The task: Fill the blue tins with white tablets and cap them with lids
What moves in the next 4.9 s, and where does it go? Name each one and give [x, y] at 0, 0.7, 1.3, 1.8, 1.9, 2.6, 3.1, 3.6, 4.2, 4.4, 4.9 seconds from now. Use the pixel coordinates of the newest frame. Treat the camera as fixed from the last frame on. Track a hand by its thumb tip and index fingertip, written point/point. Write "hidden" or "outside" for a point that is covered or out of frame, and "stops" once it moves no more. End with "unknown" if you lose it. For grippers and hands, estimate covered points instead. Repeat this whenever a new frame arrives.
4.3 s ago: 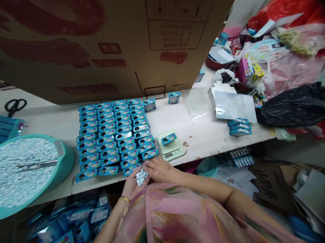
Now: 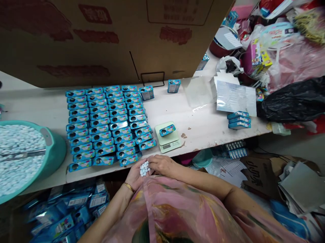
blue tin: [167, 130] [153, 107] [148, 99] stops
blue tin: [174, 86] [174, 86] [171, 87] [161, 132] [162, 135] [166, 135] stops
handful of white tablets: [144, 169] [133, 170] [130, 170] [140, 162] [142, 162] [142, 175] [150, 157] [152, 148] [148, 169] [148, 169] [150, 157]
left hand: [147, 160]/[150, 158] [133, 161]/[137, 156] [129, 163]/[132, 157] [140, 154]/[145, 150] [142, 154]/[147, 149] [146, 166]/[148, 163] [152, 149]/[155, 146] [154, 141]/[158, 138] [151, 158]/[154, 160] [151, 159]/[154, 159] [153, 148]/[159, 144]
right hand: [150, 172]/[149, 169] [158, 109]/[154, 102] [175, 86]/[172, 83] [169, 133]/[161, 128] [164, 140]/[159, 135] [148, 170]/[148, 170] [158, 151]/[154, 149] [167, 135]/[162, 135] [153, 170]/[152, 165] [152, 170]/[151, 164] [166, 139]/[162, 138]

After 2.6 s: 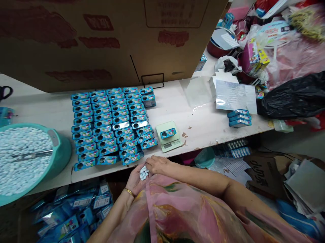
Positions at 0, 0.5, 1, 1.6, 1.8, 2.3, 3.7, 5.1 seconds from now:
handful of white tablets: [144, 173] [152, 155] [153, 146] [150, 166] [149, 167] [151, 155] [148, 163] [144, 165]
left hand: [148, 164]/[150, 161] [153, 147]/[155, 144] [155, 139]/[159, 136] [153, 156]/[155, 158] [153, 157]/[155, 157] [154, 146]/[160, 143] [149, 152]/[157, 148] [145, 158]/[149, 154]
right hand: [150, 168]/[149, 168] [159, 149]/[155, 147] [167, 134]/[163, 133] [155, 168]/[153, 163] [154, 167]/[152, 162] [166, 138]/[163, 136] [153, 160]/[149, 157] [185, 136]/[182, 135]

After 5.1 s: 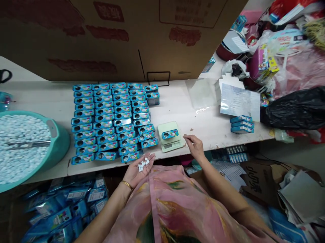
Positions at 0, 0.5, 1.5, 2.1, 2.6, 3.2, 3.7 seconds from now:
handful of white tablets: [143, 164] [144, 159] [150, 151] [131, 168] [153, 162] [156, 157] [144, 171]
left hand: [145, 158]/[149, 153] [145, 153]/[149, 149] [152, 144]/[157, 140] [132, 160]/[135, 159] [151, 155]/[154, 150] [156, 149]/[160, 143] [142, 164]/[144, 158]
right hand: [187, 139]/[184, 138] [180, 140]/[176, 135] [170, 136]/[165, 134] [212, 156]/[212, 146] unknown

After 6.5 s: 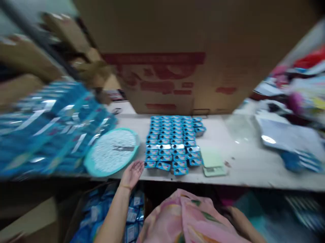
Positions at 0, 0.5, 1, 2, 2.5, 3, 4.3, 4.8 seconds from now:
steel bowl of blue lids: hidden hidden hidden hidden hidden hidden [190, 157] [205, 156]
left hand: [137, 164]/[139, 161] [171, 188]/[173, 186] [231, 198]/[228, 193] unknown

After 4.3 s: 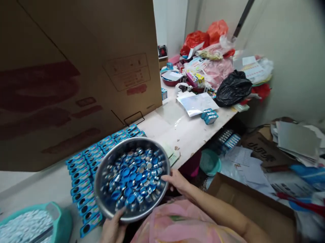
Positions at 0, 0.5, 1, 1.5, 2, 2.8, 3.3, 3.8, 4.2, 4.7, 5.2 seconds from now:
pale green digital scale: [173, 157] [167, 155] [201, 132] [201, 127] stops
steel bowl of blue lids: [132, 180] [149, 163] [161, 151] [170, 142] stops
handful of blue lids: hidden hidden hidden hidden hidden [121, 171] [122, 194] [125, 191] [118, 179] [114, 166] [117, 156]
right hand: [165, 176]/[162, 176] [153, 163]/[149, 152] [190, 133]/[186, 127] [167, 146]/[162, 137] [160, 140]/[159, 143] [130, 151]/[128, 152] [159, 173]/[157, 177] [158, 178]/[157, 180] [134, 136]/[134, 136] [129, 132]/[127, 130] [118, 145]/[116, 145]

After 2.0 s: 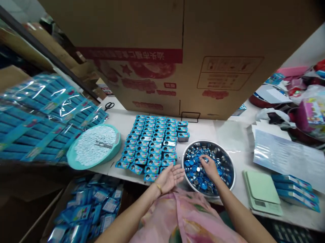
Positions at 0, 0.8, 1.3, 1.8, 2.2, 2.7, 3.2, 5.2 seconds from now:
handful of blue lids: hidden [155, 153] [144, 169] [147, 170] [149, 157] [154, 145] [160, 138] [159, 141]
left hand: [174, 164]/[181, 166] [155, 149]/[157, 147] [144, 166]/[147, 162] [148, 167]/[151, 163] [151, 153]/[153, 150] [155, 141]/[157, 139] [160, 135]/[161, 133] [160, 137]/[160, 135]
right hand: [199, 158]/[196, 159] [170, 146]/[168, 145] [175, 183]/[172, 183] [172, 185]/[170, 185] [181, 134]/[180, 134] [180, 125]/[179, 122] [166, 131]/[165, 129] [167, 131]/[166, 130]

